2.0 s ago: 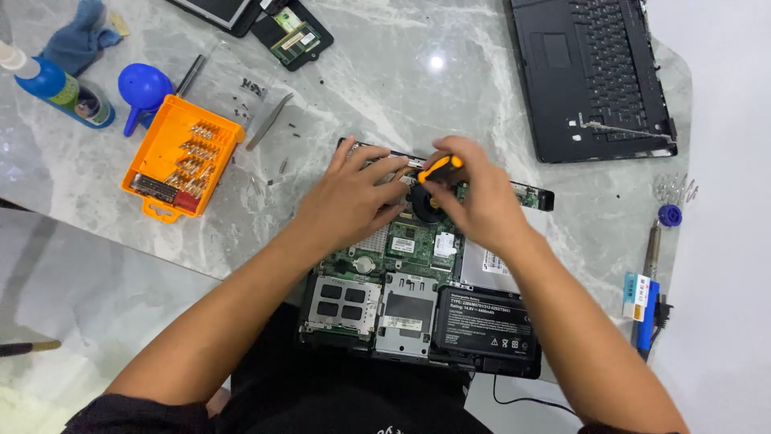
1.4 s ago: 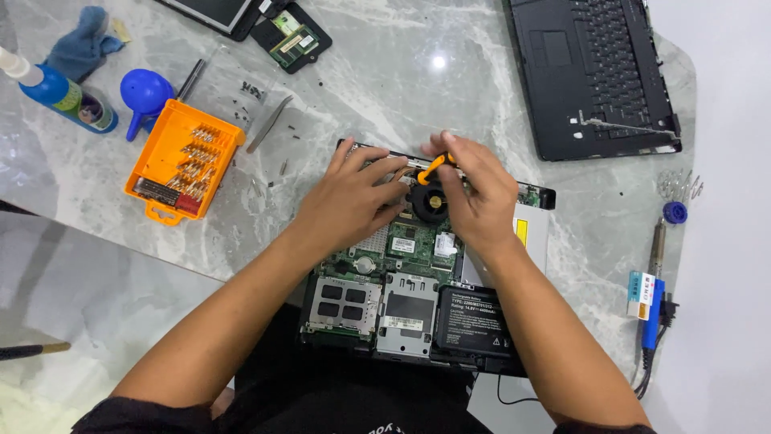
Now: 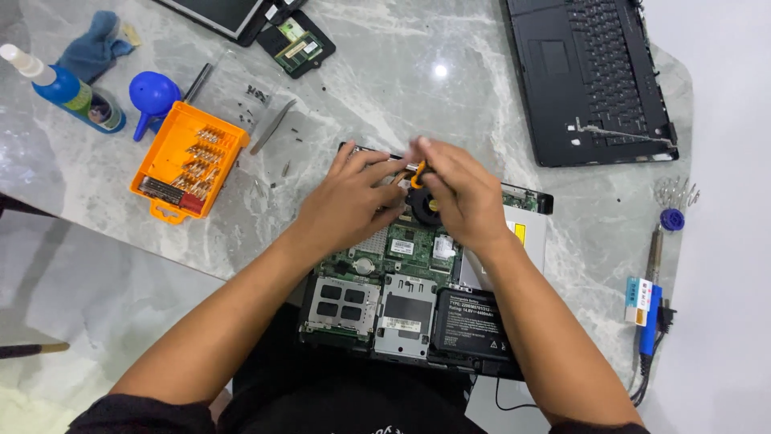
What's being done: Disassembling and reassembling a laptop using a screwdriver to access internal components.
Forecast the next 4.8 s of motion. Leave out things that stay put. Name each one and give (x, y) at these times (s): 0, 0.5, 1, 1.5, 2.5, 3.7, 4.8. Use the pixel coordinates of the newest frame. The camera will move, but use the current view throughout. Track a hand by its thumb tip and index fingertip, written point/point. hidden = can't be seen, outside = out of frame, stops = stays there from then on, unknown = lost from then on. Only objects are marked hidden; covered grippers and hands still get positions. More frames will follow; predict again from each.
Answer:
orange and black screwdriver: (419, 175) (423, 171) (434, 176) (424, 170) (418, 172) (204, 57) (464, 140)
left hand: (400, 211)/(400, 198) (400, 212)/(402, 196) (399, 212)/(400, 196) (337, 176)/(307, 136) (331, 212)/(329, 173) (322, 204)/(320, 171) (377, 162)/(384, 157)
right hand: (424, 173)/(421, 142) (422, 176)/(424, 133) (420, 179)/(432, 144) (430, 167)/(423, 138) (410, 181)/(421, 147) (200, 77)/(188, 33) (461, 143)/(527, 102)

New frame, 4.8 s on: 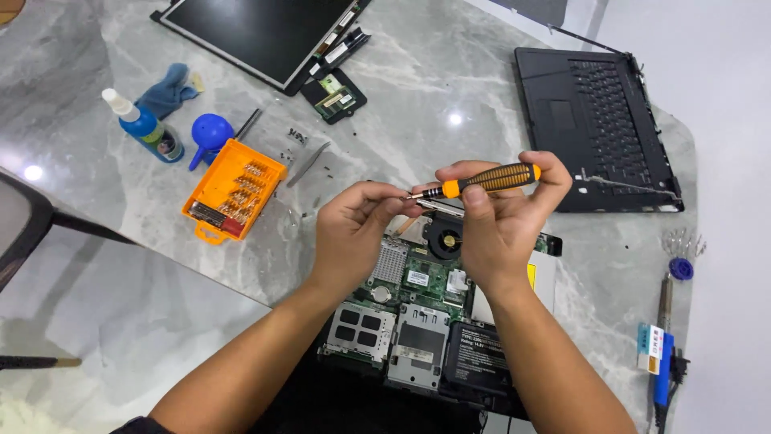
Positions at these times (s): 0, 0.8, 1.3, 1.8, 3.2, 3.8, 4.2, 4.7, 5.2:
orange and black screwdriver: (476, 183) (476, 230) (515, 217) (464, 215) (457, 215) (445, 228) (446, 228) (444, 229) (439, 232)
left hand: (400, 198)/(406, 194) (433, 219)/(434, 221) (431, 220)/(435, 201) (413, 261)/(417, 243) (411, 261)/(417, 242) (410, 260)/(419, 242) (410, 260)/(419, 242) (408, 262)/(418, 242) (426, 239)/(433, 219)
right hand: (474, 185)/(530, 155) (471, 233)/(516, 214) (506, 222)/(559, 194) (462, 220)/(483, 192) (456, 222)/(473, 194) (439, 232)/(455, 204) (457, 226)/(454, 202) (438, 219)/(446, 203) (443, 222)/(445, 211)

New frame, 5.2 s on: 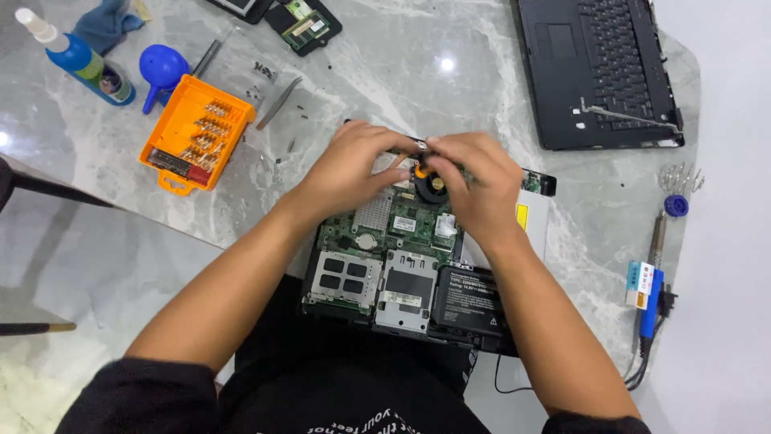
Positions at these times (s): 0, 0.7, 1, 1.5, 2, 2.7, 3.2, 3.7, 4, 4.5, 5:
orange and black screwdriver: (423, 164) (428, 154) (427, 151) (438, 148) (428, 155) (431, 150) (436, 146) (437, 155) (592, 200) (569, 229) (569, 229)
black laptop top case with keyboard: (595, 64) (595, 64) (595, 64) (595, 64) (595, 64) (595, 64) (595, 64) (595, 64) (595, 64) (595, 64) (569, 63)
left hand: (411, 175)/(418, 153) (425, 183)/(421, 170) (424, 184)/(429, 154) (424, 175)/(429, 157) (418, 168)/(424, 161) (422, 178)/(416, 166) (424, 166)/(421, 151) (405, 151)/(423, 119) (356, 201)/(351, 148) (358, 175)/(368, 149) (543, 55)/(507, 45)
right hand: (427, 152)/(429, 140) (425, 159)/(424, 130) (422, 147)/(442, 138) (430, 150)/(441, 145) (430, 154)/(439, 145) (423, 153)/(443, 148) (432, 152)/(446, 143) (414, 146)/(458, 151) (597, 206)/(610, 207) (614, 221)/(639, 220) (662, 82)/(670, 84)

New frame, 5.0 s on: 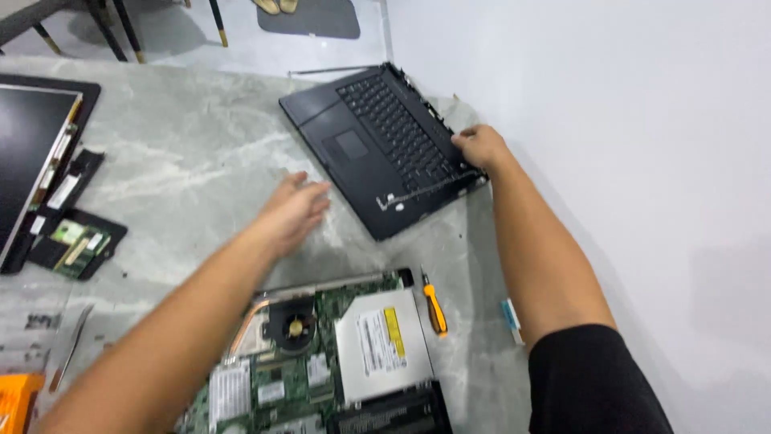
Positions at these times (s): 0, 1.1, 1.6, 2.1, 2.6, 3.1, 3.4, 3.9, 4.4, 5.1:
black laptop top case with keyboard: (383, 145) (362, 149) (320, 131) (235, 179) (236, 280) (271, 378) (276, 403) (274, 418) (287, 418) (291, 402)
black laptop lid cover: hidden (422, 210) (425, 184) (406, 148) (323, 93) (296, 162) (310, 178) stops
left hand: (329, 183)/(303, 176) (325, 161)/(327, 160) (255, 155)/(263, 158) (86, 306)/(94, 287) outside outside outside outside outside outside
right hand: (453, 138)/(461, 135) (455, 151)/(460, 148) (468, 112)/(468, 98) (469, 98)/(467, 76) (415, 117)/(406, 101) (383, 188)/(374, 192) (382, 236)/(361, 227) (353, 261)/(343, 239) (359, 262)/(351, 239) outside/(448, 422)

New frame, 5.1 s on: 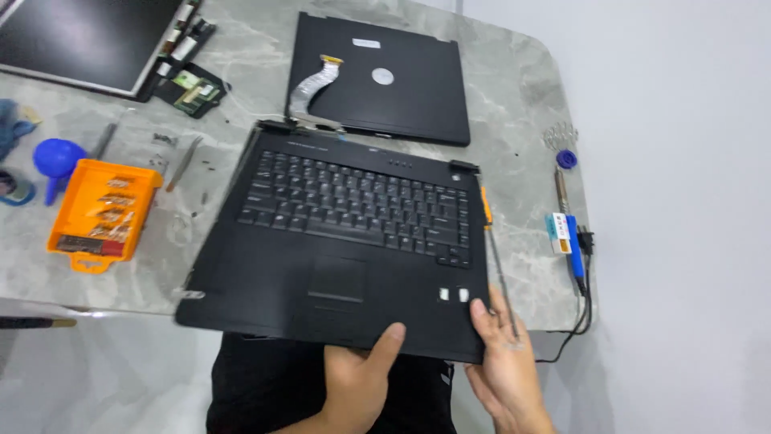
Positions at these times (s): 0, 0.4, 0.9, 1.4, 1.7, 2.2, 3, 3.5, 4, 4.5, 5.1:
black laptop top case with keyboard: (343, 241) (387, 245) (429, 225) (387, 240) (367, 247) (364, 243) (361, 238) (359, 239) (360, 233) (357, 232) (358, 243)
left hand: (397, 328)/(383, 301) (299, 428)/(328, 421) (229, 122)/(213, 81) (256, 153)/(263, 143) (257, 159)/(266, 150) (261, 165)/(266, 152) (266, 168)/(265, 145) (282, 167)/(269, 138) (257, 181)/(253, 149) (281, 346)/(252, 257) (285, 345)/(258, 268)
right hand: (476, 301)/(477, 278) (505, 285)/(500, 261) (518, 271)/(509, 252) (507, 282)/(503, 261) (477, 273)/(495, 244) (468, 279)/(485, 245) (461, 265)/(479, 241) (460, 261)/(477, 240) (445, 312)/(465, 256) (414, 330)/(428, 297) (413, 331)/(418, 323)

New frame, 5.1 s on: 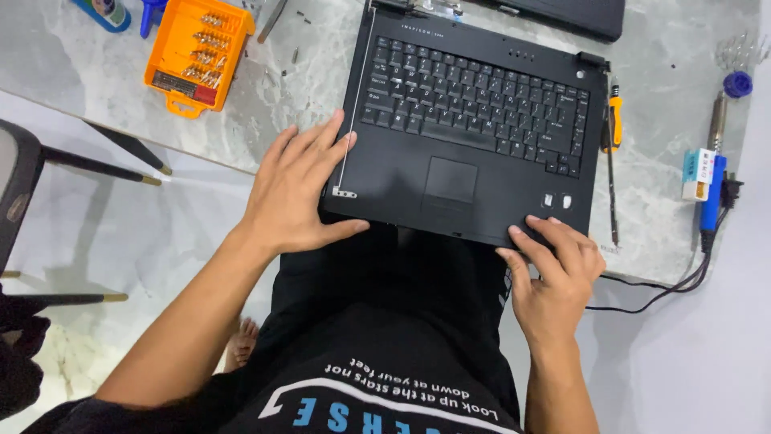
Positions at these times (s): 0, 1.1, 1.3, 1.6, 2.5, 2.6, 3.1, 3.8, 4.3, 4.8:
black laptop top case with keyboard: (467, 130) (468, 97) (468, 104) (462, 105) (413, 105) (386, 124) (392, 110) (421, 78) (503, 63) (491, 65)
laptop base with exposed motherboard: hidden hidden hidden hidden (372, 191) (399, 188) (380, 171) (329, 180) (358, 178) (361, 170)
left hand: (366, 225)/(353, 136) (374, 1)/outside (370, 10)/outside (370, 8)/(371, 1) (343, 109)/(351, 72) (333, 118)/(353, 99) (359, 207)/(332, 125) (306, 194)/(316, 190) (330, 158)/(319, 162) (333, 150)/(321, 153)
right hand: (503, 242)/(512, 234) (439, 75)/(443, 14) (428, 211)/(403, 71) (443, 214)/(398, 168) (437, 202)/(394, 176) (436, 199)/(403, 177) (461, 196)/(429, 164) (507, 153)/(488, 91) (593, 97)/(566, 28) (569, 103)/(550, 28)

